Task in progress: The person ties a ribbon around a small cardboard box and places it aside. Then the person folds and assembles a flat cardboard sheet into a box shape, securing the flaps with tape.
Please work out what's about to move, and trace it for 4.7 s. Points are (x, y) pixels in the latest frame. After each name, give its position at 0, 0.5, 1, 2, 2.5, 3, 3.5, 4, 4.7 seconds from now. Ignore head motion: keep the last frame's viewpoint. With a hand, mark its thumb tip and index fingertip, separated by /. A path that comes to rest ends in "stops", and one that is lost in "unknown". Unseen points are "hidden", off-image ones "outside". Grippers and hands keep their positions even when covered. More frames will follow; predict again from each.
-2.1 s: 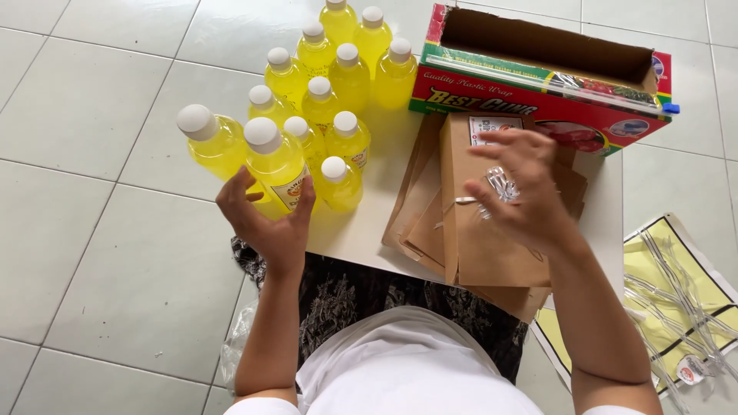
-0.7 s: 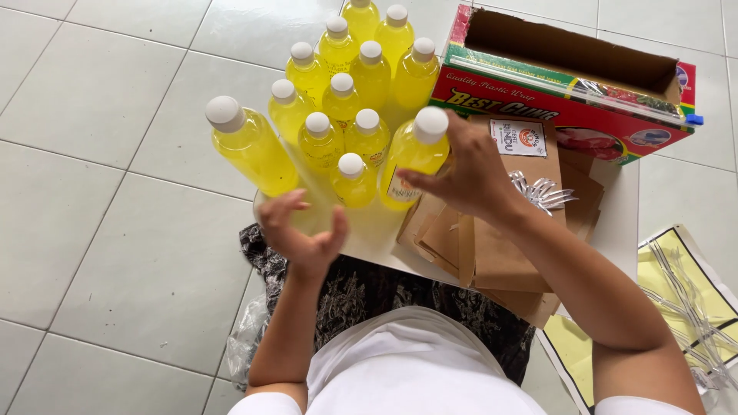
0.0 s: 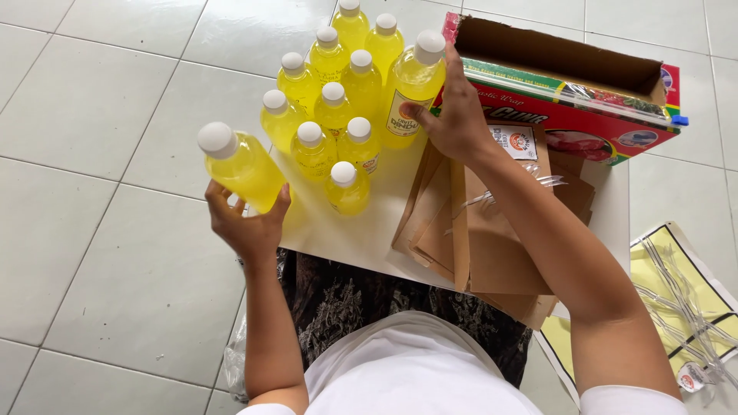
large bottle of yellow drink: (413, 89) (413, 70) stops
large bottle of yellow drink: (244, 169) (314, 230) (407, 195) (399, 133) stops
cardboard gift box with silver ribbon: (507, 210) (507, 210) (507, 210) (507, 210) (512, 203) (507, 204) (510, 209) (525, 231) (502, 257)
left hand: (286, 188)/(226, 172) (345, 245)/(294, 217) (417, 220)/(377, 178) (423, 197)/(415, 178) (469, 216)/(446, 195) (478, 202)/(452, 185) (463, 198)/(458, 187) (485, 248)/(457, 197) (472, 322)/(468, 293)
right hand: (398, 110)/(433, 42) (423, 175)/(436, 108) (410, 228)/(410, 162) (529, 123)/(524, 118) (559, 180)/(534, 195) (535, 186)/(528, 200) (543, 201)/(548, 188) (564, 216)/(562, 208) (513, 213)/(475, 184)

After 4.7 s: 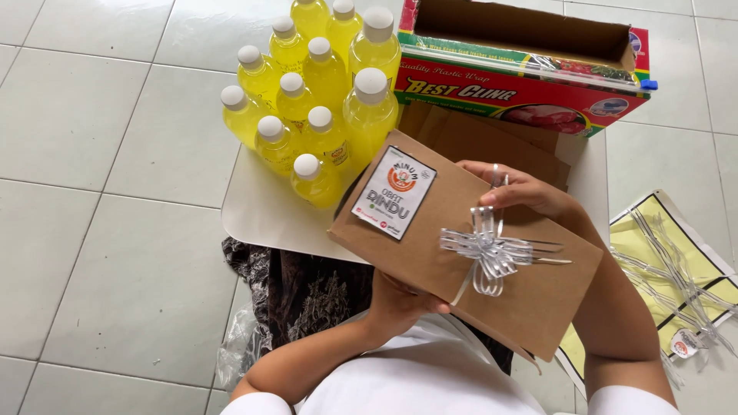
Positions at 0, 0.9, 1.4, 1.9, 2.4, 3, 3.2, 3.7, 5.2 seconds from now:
cardboard gift box with silver ribbon: (467, 242) (251, 260) (188, 232) (215, 180) (286, 155) (332, 154) (335, 150) (335, 149) (209, 217)
left hand: (448, 309)/(443, 280) (224, 306)/(229, 272) (135, 249)/(151, 222) (163, 180)/(183, 160) (246, 143)/(259, 131) (308, 140)/(318, 134) (314, 135)/(324, 132) (310, 119)/(315, 126) (308, 170)/(308, 163)
right hand: (485, 196)/(447, 169) (250, 217)/(230, 195) (219, 211)/(227, 172) (248, 169)/(267, 148) (309, 151)/(328, 136) (351, 151)/(366, 144) (354, 150)/(364, 144) (350, 151)/(380, 153) (316, 191)/(310, 179)

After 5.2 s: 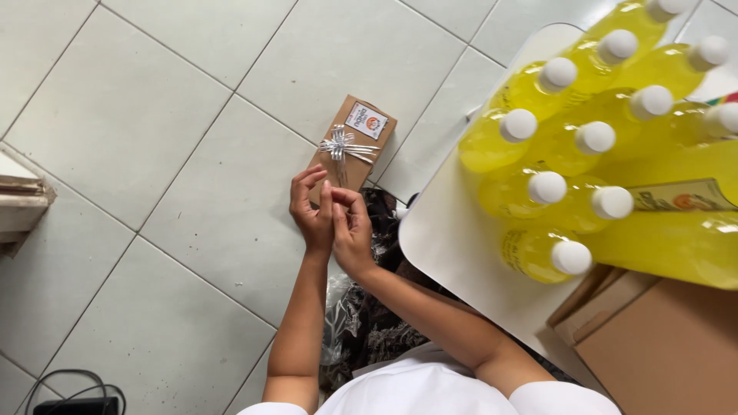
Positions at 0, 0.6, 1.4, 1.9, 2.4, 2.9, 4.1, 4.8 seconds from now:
plain brown cardboard sheet: (669, 352) (669, 352) (534, 253) (535, 250) (558, 243) (592, 257) (682, 316) (682, 316)
cardboard box blank with flaps: hidden hidden (456, 190) (456, 190) (456, 190) (456, 190) (513, 280) (537, 283)
left hand: (329, 181)/(330, 174) (394, 239)/(404, 229) (493, 254)/(474, 212) (475, 248)/(470, 206) (440, 317)/(458, 233) (449, 324)/(455, 243) (486, 305)/(493, 297) (461, 331)/(459, 260)
right hand: (335, 203)/(330, 190) (396, 261)/(402, 234) (534, 261)/(586, 242) (551, 255)/(612, 226) (601, 236)/(615, 191) (624, 230)/(638, 194) (682, 311)/(572, 247) (584, 327)/(565, 296)

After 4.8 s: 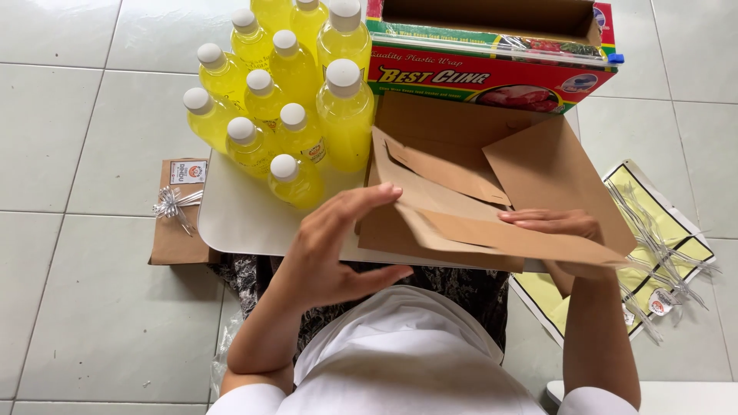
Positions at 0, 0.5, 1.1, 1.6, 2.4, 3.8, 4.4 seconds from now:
cardboard box blank with flaps: (479, 213) (530, 201) (463, 167) (458, 157) stops
left hand: (408, 265)/(389, 192) (439, 212)/(446, 208) (421, 226)/(421, 190) (407, 198)/(432, 173) (444, 253)/(433, 186) (495, 236)/(487, 192) (430, 239)/(401, 184)
right hand: (534, 253)/(515, 228) (611, 174)/(632, 144) (530, 223)/(533, 205) (524, 188)/(534, 190) (440, 240)/(449, 180) (482, 226)/(490, 174) (465, 226)/(490, 176)

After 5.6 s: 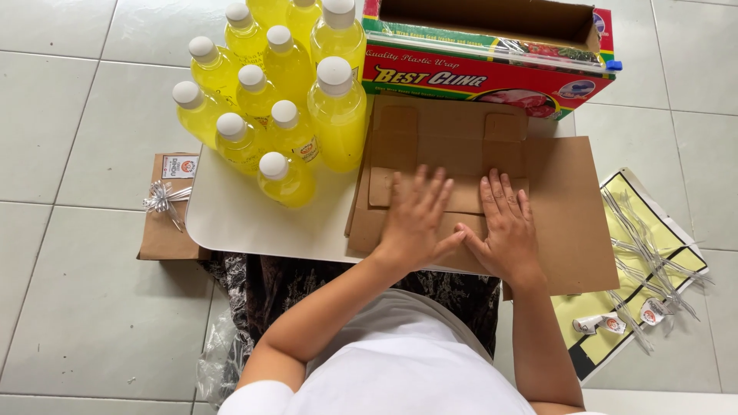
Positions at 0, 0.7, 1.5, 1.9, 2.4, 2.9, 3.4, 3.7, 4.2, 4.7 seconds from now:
cardboard box blank with flaps: (449, 159) (449, 165) (474, 187) (484, 217) (483, 192) (459, 193) (454, 189) (451, 188) stops
left hand: (463, 236)/(449, 183) (416, 227)/(389, 179) (429, 266)/(437, 210) (421, 202)/(408, 160) (428, 222)/(441, 213) (415, 228)/(403, 195) (449, 227)/(450, 194) (444, 227)/(444, 196) (437, 221)/(444, 192) (407, 219)/(416, 190)
right hand: (457, 229)/(483, 181) (466, 212)/(537, 177) (480, 231)/(455, 201) (510, 239)/(508, 237) (546, 211)/(625, 178) (516, 242)/(519, 231) (504, 218)/(536, 190) (464, 234)/(499, 196) (422, 255)/(455, 197) (470, 224)/(502, 192)

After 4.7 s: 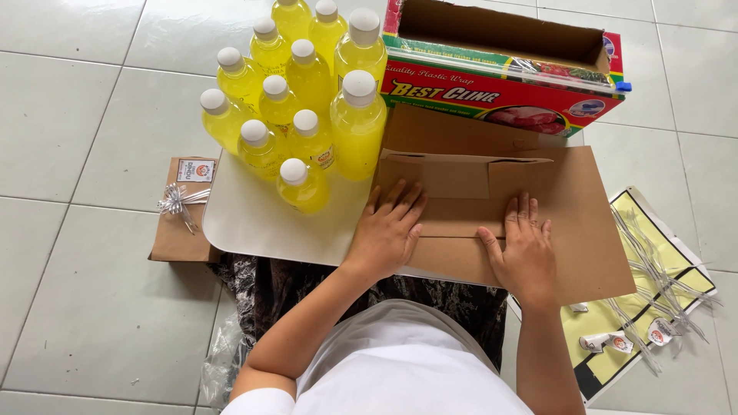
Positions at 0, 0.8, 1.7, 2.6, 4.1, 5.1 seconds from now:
left hand: (419, 226)/(429, 197) (424, 231)/(418, 190) (442, 219)/(426, 185) (462, 229)/(441, 156) (516, 192)/(510, 152) (509, 182)/(506, 135)
right hand: (480, 232)/(513, 202) (483, 234)/(513, 201) (520, 232)/(538, 207) (525, 189)/(530, 138) (548, 146)/(543, 134) (575, 182)/(546, 148)

